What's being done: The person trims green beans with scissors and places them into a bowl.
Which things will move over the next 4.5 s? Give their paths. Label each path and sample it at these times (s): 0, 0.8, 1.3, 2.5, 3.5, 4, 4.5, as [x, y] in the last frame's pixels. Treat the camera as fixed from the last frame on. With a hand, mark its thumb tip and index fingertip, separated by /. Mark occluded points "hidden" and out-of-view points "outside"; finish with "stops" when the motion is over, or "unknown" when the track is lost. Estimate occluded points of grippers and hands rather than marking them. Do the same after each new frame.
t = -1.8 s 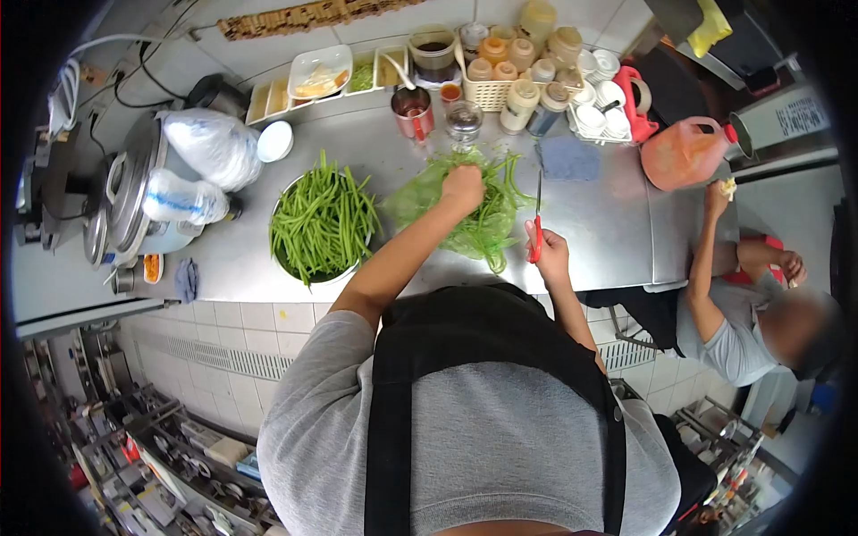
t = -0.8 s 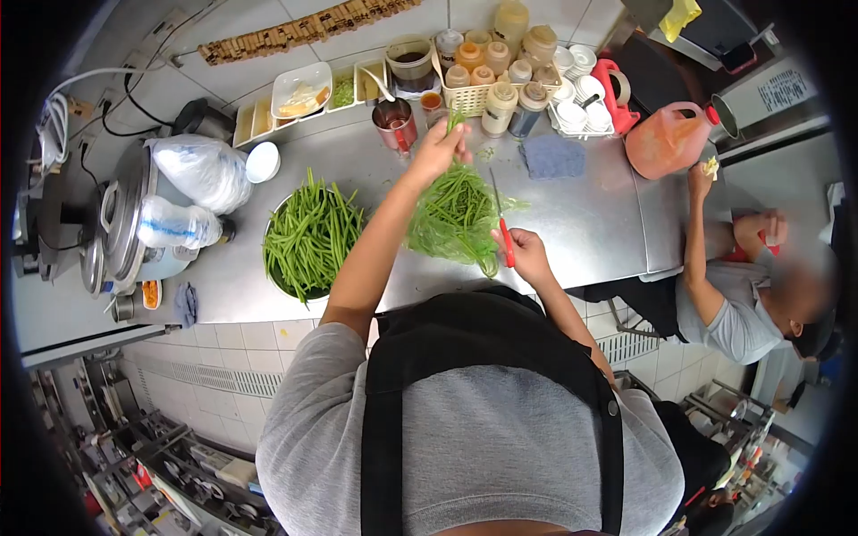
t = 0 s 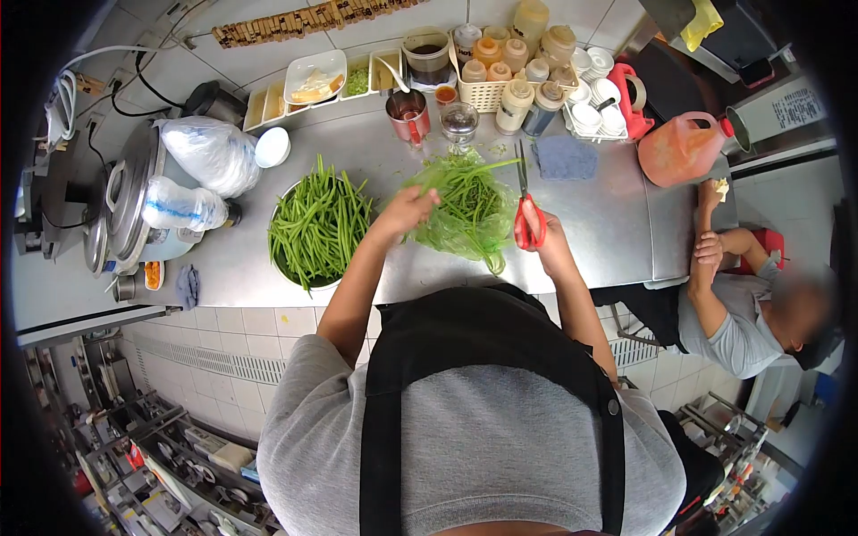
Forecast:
red-handled scissors: [526, 201] [491, 232] [492, 232] [493, 225] [484, 223] [489, 220] [494, 216]
bunch of green beans: [449, 178] [454, 177] [451, 180] [452, 175] [431, 177] [423, 184] [421, 183]
left hand: [440, 198]/[439, 209] [461, 179]/[460, 188] [455, 185]/[453, 187] [464, 187]/[456, 179] [441, 175]/[438, 167] [440, 178]/[440, 171] [440, 182]/[442, 175]
right hand: [528, 200]/[519, 230] [483, 233]/[498, 259] [480, 234]/[494, 259] [482, 225]/[495, 250] [479, 224]/[486, 253] [494, 215]/[494, 250] [502, 210]/[503, 245]

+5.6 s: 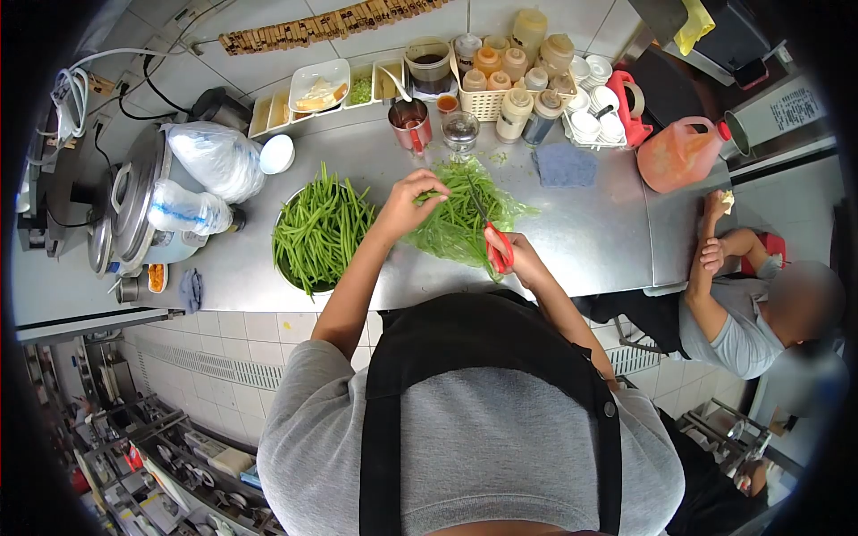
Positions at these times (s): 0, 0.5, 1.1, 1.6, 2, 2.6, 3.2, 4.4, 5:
red-handled scissors: [489, 229] [495, 232] [483, 234] [481, 236] [480, 236] [479, 240] [485, 240] [511, 236] [499, 245]
bunch of green beans: [429, 196] [309, 195] hidden hidden hidden hidden hidden hidden hidden
single green bean: hidden hidden hidden [279, 250] [297, 230] [261, 194] [453, 197] hidden hidden
left hand: [442, 197]/[444, 190] [316, 195]/[319, 183] [291, 264]/[280, 236] [283, 258]/[282, 242] [302, 231]/[298, 223] [267, 186]/[267, 172] [461, 203]/[457, 181] [400, 190]/[395, 181] [465, 206]/[446, 184]
right hand: [488, 229]/[495, 258] [492, 234]/[498, 259] [479, 236]/[489, 259] [477, 243]/[488, 265] [474, 243]/[486, 263] [472, 247]/[485, 267] [482, 243]/[486, 271] [497, 248]/[507, 264] [489, 258]/[501, 274]

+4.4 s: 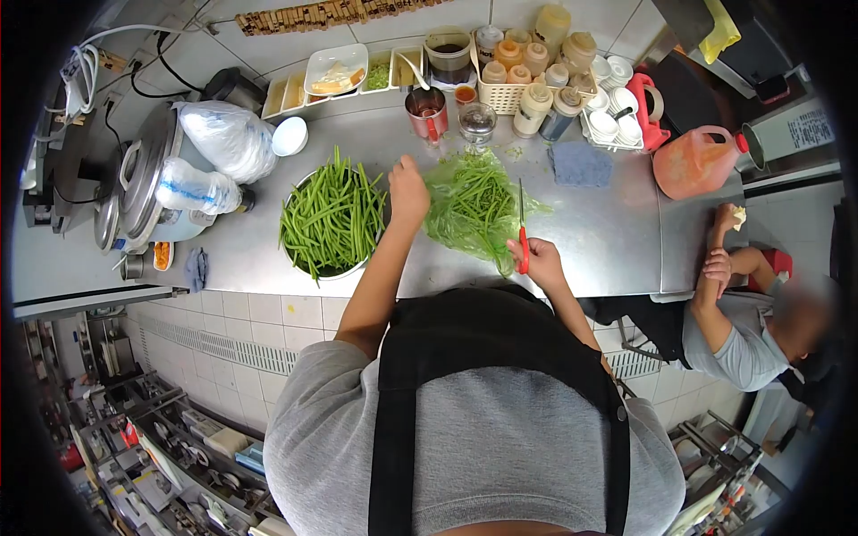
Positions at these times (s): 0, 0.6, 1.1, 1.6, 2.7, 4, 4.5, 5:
red-handled scissors: [523, 232] [511, 240] [508, 234] [516, 212] [499, 226] [505, 228] [504, 228] [503, 235]
bunch of green beans: hidden hidden [473, 170] [450, 144] [461, 166] [457, 174] [472, 181] [423, 146]
left hand: [413, 179]/[408, 168] [478, 198]/[460, 175] [479, 182]/[467, 167] [461, 152]/[468, 150] [475, 173]/[472, 176] [462, 182]/[464, 188] [481, 193]/[465, 193] [427, 154]/[419, 156]
right hand: [508, 242]/[518, 259] [499, 252]/[510, 269] [495, 247]/[511, 263] [501, 227]/[512, 245] [490, 239]/[503, 256] [496, 232]/[505, 255] [496, 232]/[503, 255] [495, 240]/[503, 261]

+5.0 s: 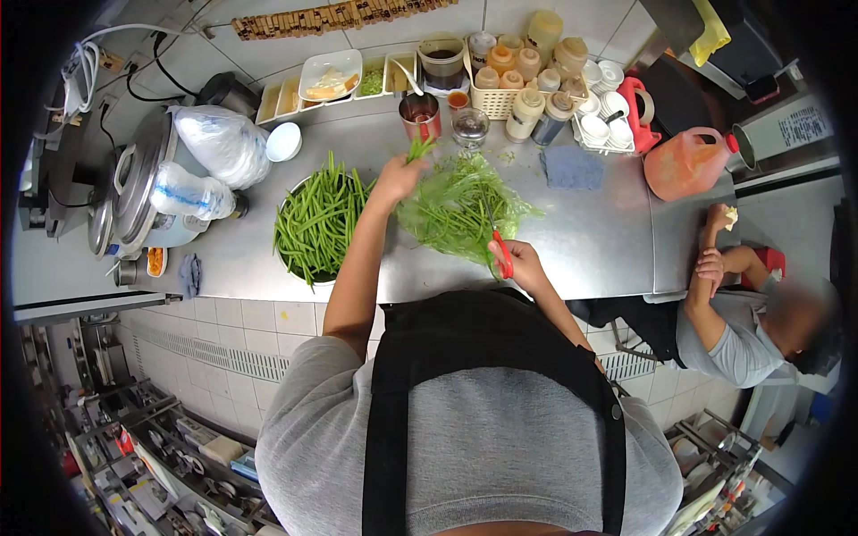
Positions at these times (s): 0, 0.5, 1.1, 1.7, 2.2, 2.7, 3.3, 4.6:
bunch of green beans: [417, 151] [454, 187] [465, 177] [468, 186] [468, 193] [470, 199] [466, 197] [473, 191]
left hand: [421, 159]/[413, 161] [458, 199]/[471, 191] [464, 192]/[476, 186] [466, 198]/[464, 189] [469, 202]/[463, 191] [467, 207]/[464, 199] [461, 205]/[458, 195] [474, 210]/[469, 196]

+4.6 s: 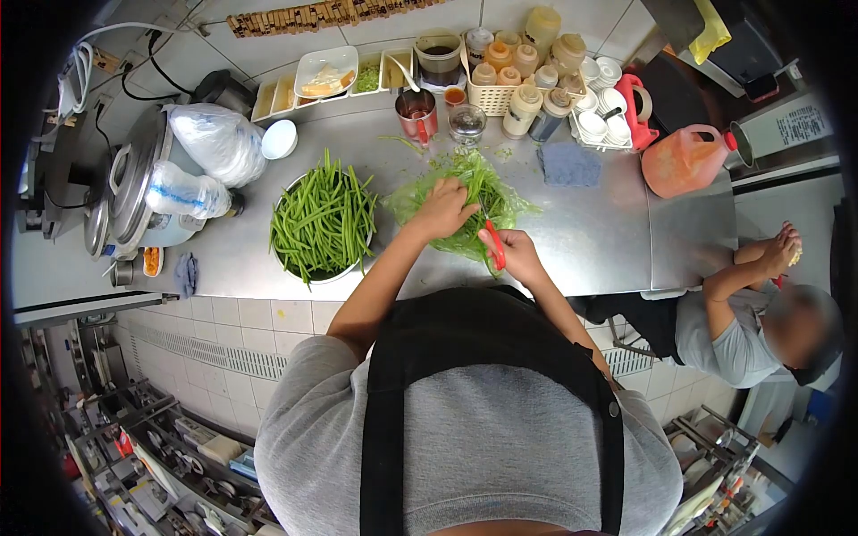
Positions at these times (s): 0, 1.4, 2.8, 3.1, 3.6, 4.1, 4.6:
red-handled scissors: [489, 228] [487, 225] [491, 225] [486, 222] [467, 221] [456, 232] [467, 228]
bunch of green beans: [471, 188] [429, 174] [441, 181] [443, 193] [365, 193] [312, 193] [403, 190]
left hand: [472, 207]/[466, 193] [449, 170]/[445, 163] [458, 187]/[456, 180] [459, 200]/[460, 192] [384, 200]/[384, 189] [334, 198]/[334, 192] [424, 195]/[425, 191]
right hand: [481, 233]/[492, 257] [486, 226]/[486, 256] [488, 223]/[493, 251] [480, 226]/[488, 251] [471, 221]/[473, 253] [460, 232]/[464, 262] [462, 238]/[467, 260]

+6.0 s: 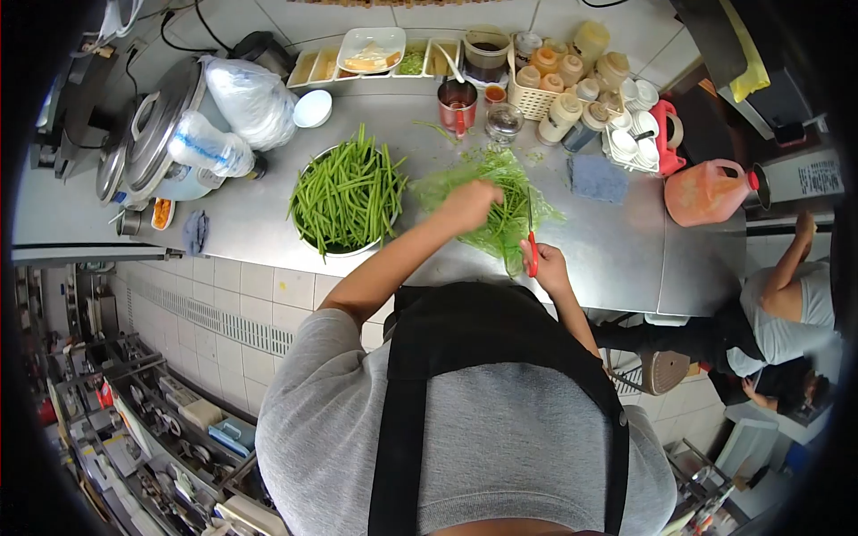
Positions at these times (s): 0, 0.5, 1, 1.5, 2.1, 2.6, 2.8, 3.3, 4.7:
red-handled scissors: [531, 236] [534, 243] [528, 229] [530, 222] [518, 232] [523, 225] [526, 223] [520, 217] [514, 223]
bunch of green beans: hidden [508, 156] [502, 174] [496, 180] [491, 181] [484, 179] [483, 160] [467, 156] [326, 166]
left hand: [484, 206]/[496, 204] [511, 165]/[507, 164] [503, 179]/[505, 189] [497, 189]/[487, 196] [492, 187]/[485, 191] [490, 187]/[481, 181] [488, 166]/[481, 159] [479, 157]/[479, 150] [327, 174]/[314, 170]
right hand: [521, 242]/[526, 262] [524, 253]/[528, 270] [518, 236]/[520, 257] [518, 228]/[529, 254] [509, 235]/[520, 260] [510, 232]/[522, 256] [514, 228]/[521, 250] [517, 221]/[514, 248] [507, 225]/[512, 250]

